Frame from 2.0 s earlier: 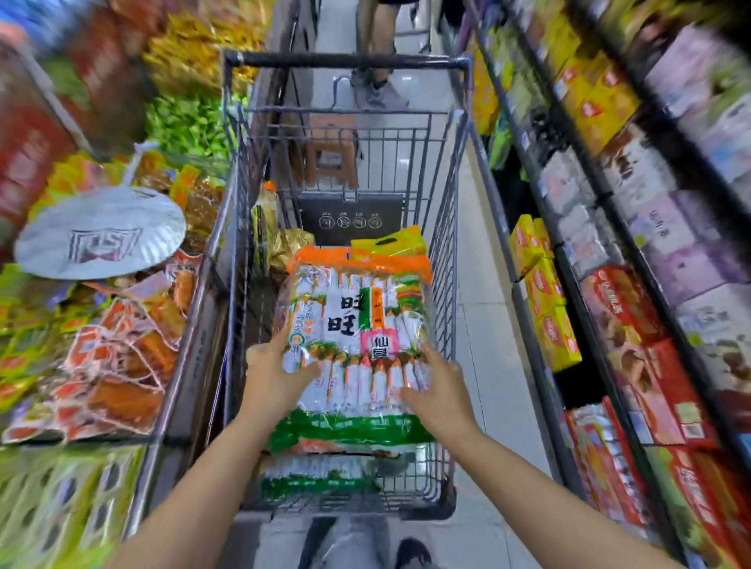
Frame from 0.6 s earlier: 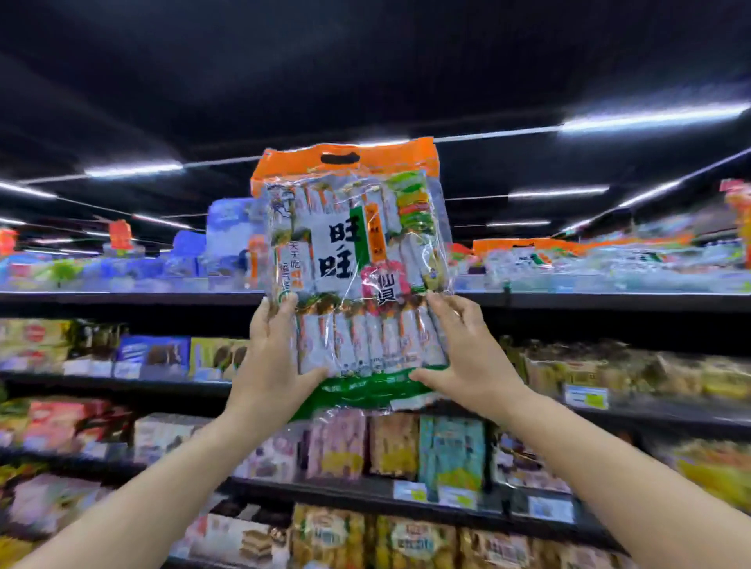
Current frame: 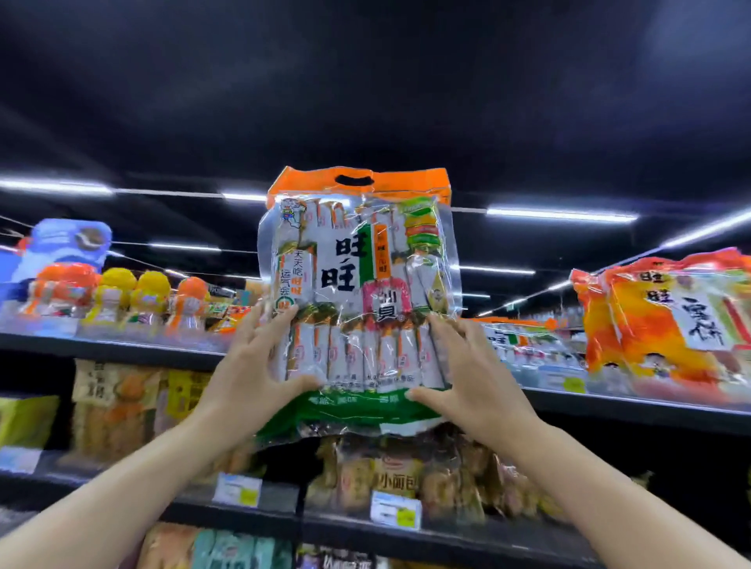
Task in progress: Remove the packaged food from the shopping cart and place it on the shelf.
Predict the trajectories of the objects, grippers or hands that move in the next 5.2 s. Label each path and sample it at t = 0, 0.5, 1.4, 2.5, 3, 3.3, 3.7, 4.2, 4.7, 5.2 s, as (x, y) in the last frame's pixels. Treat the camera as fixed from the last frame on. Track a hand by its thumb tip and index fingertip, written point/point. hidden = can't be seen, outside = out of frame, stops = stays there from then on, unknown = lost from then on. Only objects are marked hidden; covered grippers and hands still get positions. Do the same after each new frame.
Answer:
clear senbei rice cracker bag with orange top and green bottom: (358, 299) (386, 290) (392, 329) (391, 328) (403, 331) stops
left hand: (329, 377)/(295, 295) (361, 335)/(337, 285) (364, 336)/(363, 319) (368, 327)/(368, 314) (319, 455)/(319, 426) outside unknown
right hand: (401, 390)/(428, 304) (425, 351)/(445, 289) (423, 347)/(423, 327) (408, 332)/(406, 317) (360, 453)/(355, 420) outside outside unknown

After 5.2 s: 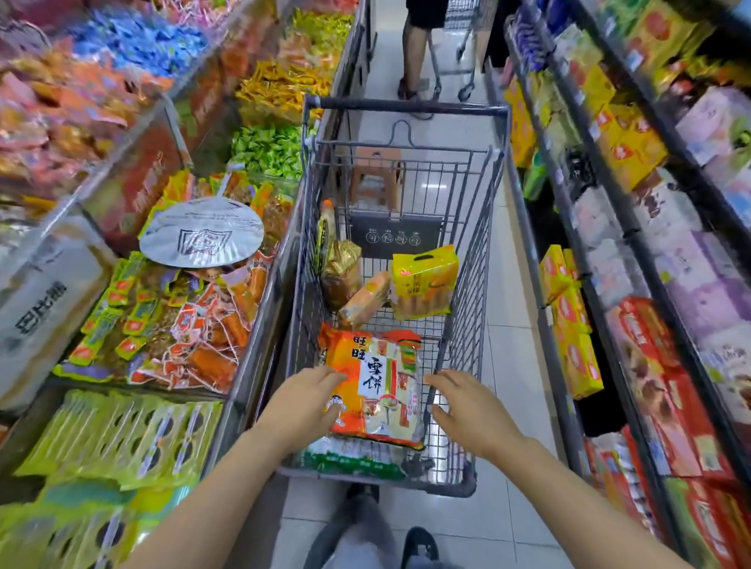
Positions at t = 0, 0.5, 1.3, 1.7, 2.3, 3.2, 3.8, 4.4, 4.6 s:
orange snow rice cracker bag: (373, 385) (373, 385) (369, 381) (378, 389) (453, 248) hidden hidden hidden hidden
left hand: (345, 399)/(350, 364) (343, 382)/(339, 356) (347, 397)/(328, 364) (355, 400)/(327, 363) (416, 277)/(394, 215) unknown
right hand: (427, 399)/(421, 365) (410, 387)/(412, 365) (388, 412)/(409, 398) (405, 419)/(418, 407) (487, 305)/(511, 271) unknown

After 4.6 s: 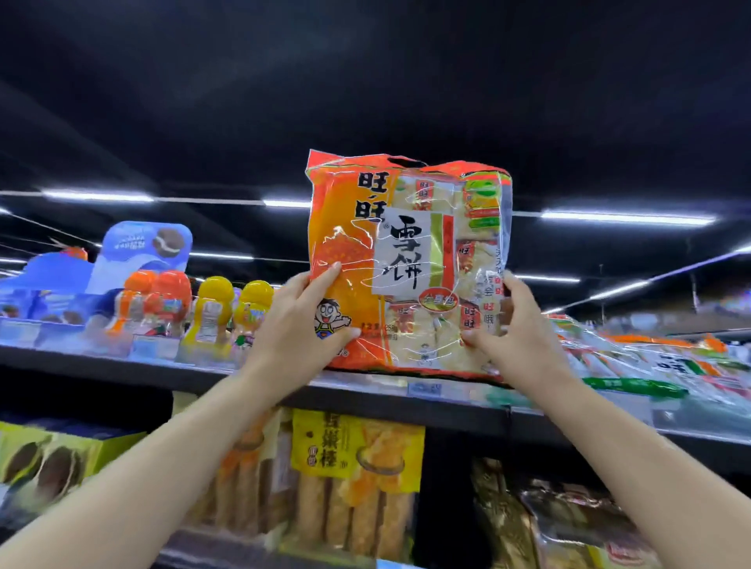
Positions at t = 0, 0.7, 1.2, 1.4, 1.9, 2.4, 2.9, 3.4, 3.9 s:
orange snow rice cracker bag: (408, 267) (389, 323) (386, 335) (384, 337) (403, 345) stops
left hand: (358, 328)/(335, 257) (352, 342)/(346, 302) (351, 338)/(345, 329) (344, 338)/(338, 326) (302, 541)/(305, 482) unknown
right hand: (463, 329)/(483, 274) (431, 358)/(446, 311) (431, 359)/(439, 335) (434, 342)/(438, 322) outside/(372, 499) unknown

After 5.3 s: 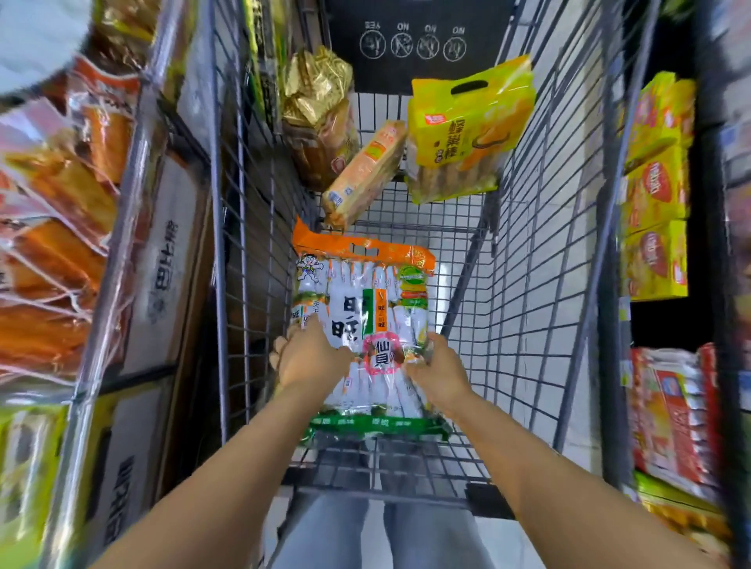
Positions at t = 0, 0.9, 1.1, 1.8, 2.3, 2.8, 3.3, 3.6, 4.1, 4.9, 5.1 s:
clear senbei rice cracker bag with orange top and green bottom: (364, 334) (613, 423) hidden hidden hidden hidden hidden hidden hidden hidden hidden
left hand: (342, 349)/(314, 322) (513, 389)/(476, 192) unknown
right hand: (408, 366)/(418, 335) outside unknown

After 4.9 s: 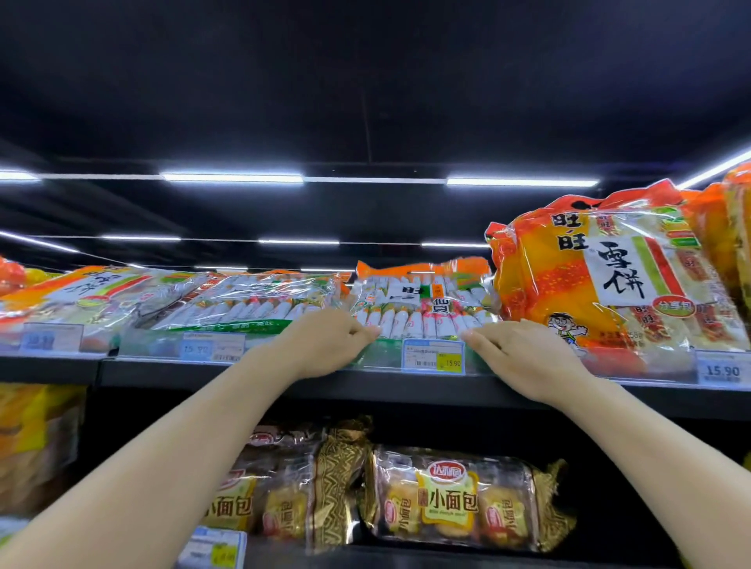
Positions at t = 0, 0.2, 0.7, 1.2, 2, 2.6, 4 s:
left hand: (379, 325)/(340, 347) (382, 325)/(347, 353) (360, 349)/(359, 328) outside unknown
right hand: (464, 329)/(481, 355) (462, 329)/(488, 365) (431, 351)/(428, 318) outside unknown

